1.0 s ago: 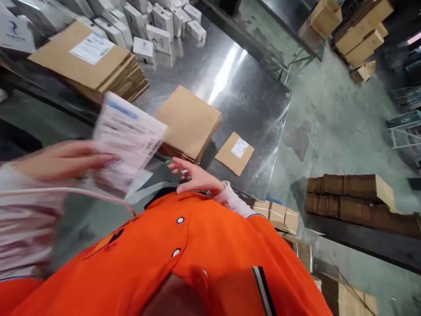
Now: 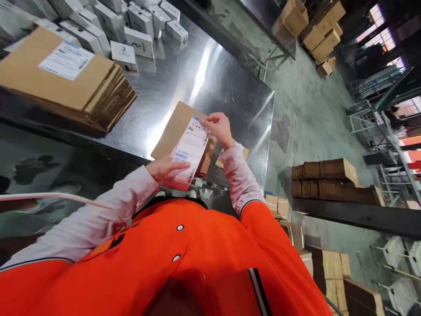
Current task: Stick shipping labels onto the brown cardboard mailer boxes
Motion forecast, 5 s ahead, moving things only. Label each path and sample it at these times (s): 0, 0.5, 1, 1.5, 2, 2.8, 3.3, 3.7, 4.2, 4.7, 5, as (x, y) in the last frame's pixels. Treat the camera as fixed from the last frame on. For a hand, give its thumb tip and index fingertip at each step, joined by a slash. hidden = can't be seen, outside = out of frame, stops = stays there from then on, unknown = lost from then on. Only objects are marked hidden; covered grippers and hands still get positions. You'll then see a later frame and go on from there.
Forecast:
strip of shipping labels: (188, 154) (177, 178) (180, 154) (185, 124) (187, 165) (190, 156) (173, 148) (156, 141) (189, 142) (184, 117) (206, 163)
brown cardboard mailer: (179, 136) (179, 136) (202, 141) (240, 152) stops
brown cardboard mailer: hidden hidden hidden (195, 138) (195, 138) (195, 138) (195, 138) (207, 147) (221, 165) (257, 152) (260, 161)
left hand: (195, 168)/(193, 160) (175, 190)/(170, 191) unknown
right hand: (197, 122)/(202, 124) (186, 119)/(193, 108) (200, 151)/(215, 146) (231, 155)/(239, 146) (189, 153)/(189, 150) (201, 119)/(204, 122) (194, 125)/(199, 112) (171, 163)/(169, 153) (204, 168)/(223, 161) (267, 152)/(277, 152) (193, 169)/(191, 156)

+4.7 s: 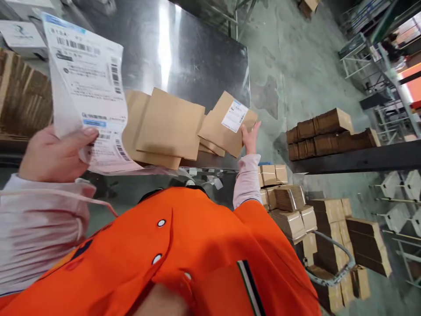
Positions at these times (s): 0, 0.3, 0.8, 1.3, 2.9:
strip of shipping labels: (91, 95) (160, 149) (171, 159) (173, 145) (130, 131)
brown cardboard mailer: (228, 123) (222, 131) stops
brown cardboard mailer: (171, 125) (171, 125) (171, 125) (171, 125) (213, 118)
left hand: (113, 135)/(105, 130) (153, 165)/(145, 163) (173, 149)/(166, 156) (177, 166)/(176, 164) (148, 145)/(144, 133)
right hand: (241, 120)/(254, 117) (145, 160)/(139, 145) (171, 148)/(172, 148) (177, 101)/(184, 105) (232, 135)/(226, 136)

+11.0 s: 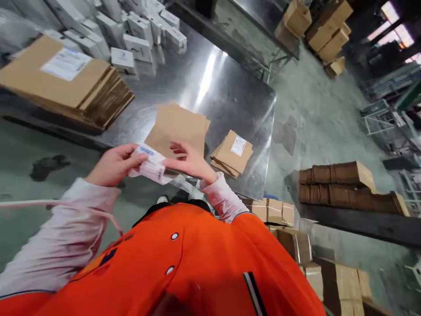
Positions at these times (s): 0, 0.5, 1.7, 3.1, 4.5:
strip of shipping labels: (151, 164) (163, 183) (171, 156) (149, 107) (173, 149)
brown cardboard mailer: (179, 133) (177, 133) (169, 137) (227, 136) (240, 153)
right hand: (171, 148)/(175, 141) (193, 150)/(197, 143) (185, 117)/(190, 118) (238, 148)/(243, 145) (191, 114)/(194, 115)

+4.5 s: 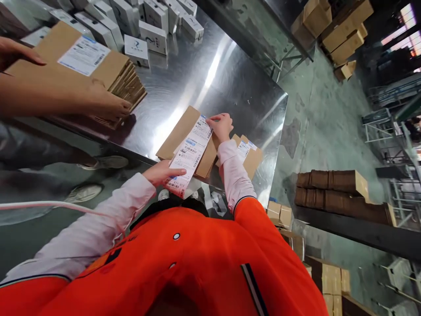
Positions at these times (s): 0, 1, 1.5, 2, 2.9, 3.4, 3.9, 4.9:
strip of shipping labels: (189, 156) (187, 124) (189, 178) (194, 163) (199, 152) (201, 144) (195, 182) (193, 160)
brown cardboard mailer: (184, 139) (234, 143) (244, 162) (244, 162) (244, 162) hidden hidden hidden
brown cardboard mailer: hidden (201, 141) (201, 141) (201, 141) (211, 146) (229, 151) (242, 156) (242, 156)
left hand: (189, 176)/(185, 171) (196, 141)/(192, 139) (194, 174)/(190, 167) (202, 175)/(198, 170) unknown
right hand: (208, 119)/(211, 120) (243, 156)/(250, 150) (184, 177)/(184, 169) (201, 137)/(202, 137) (196, 164)/(189, 149) unknown

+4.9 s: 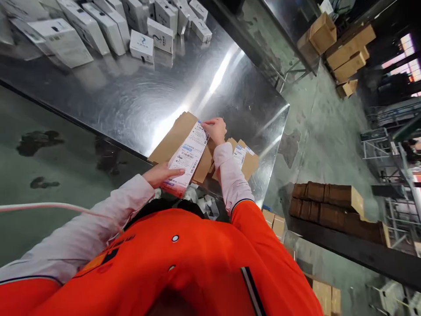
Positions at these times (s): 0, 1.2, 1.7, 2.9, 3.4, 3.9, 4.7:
strip of shipping labels: (186, 160) (193, 150) (190, 173) (151, 162) (181, 134) (197, 172) (183, 164)
brown cardboard mailer: (179, 143) (240, 167) (241, 164) (241, 164) (241, 164) hidden hidden
brown cardboard mailer: hidden (189, 149) (189, 149) (189, 149) (212, 152) (243, 166) (243, 166)
left hand: (190, 174)/(186, 171) (200, 170)/(190, 158) (190, 169)/(176, 176) (150, 172)/(143, 175) (189, 138)/(185, 139) (189, 196)/(185, 187) (185, 180)/(182, 174)
right hand: (203, 123)/(205, 123) (222, 170)/(230, 161) (194, 163)/(192, 163) (174, 151)/(176, 136) (211, 167)/(219, 161) (186, 180)/(185, 172) (199, 138)/(200, 139)

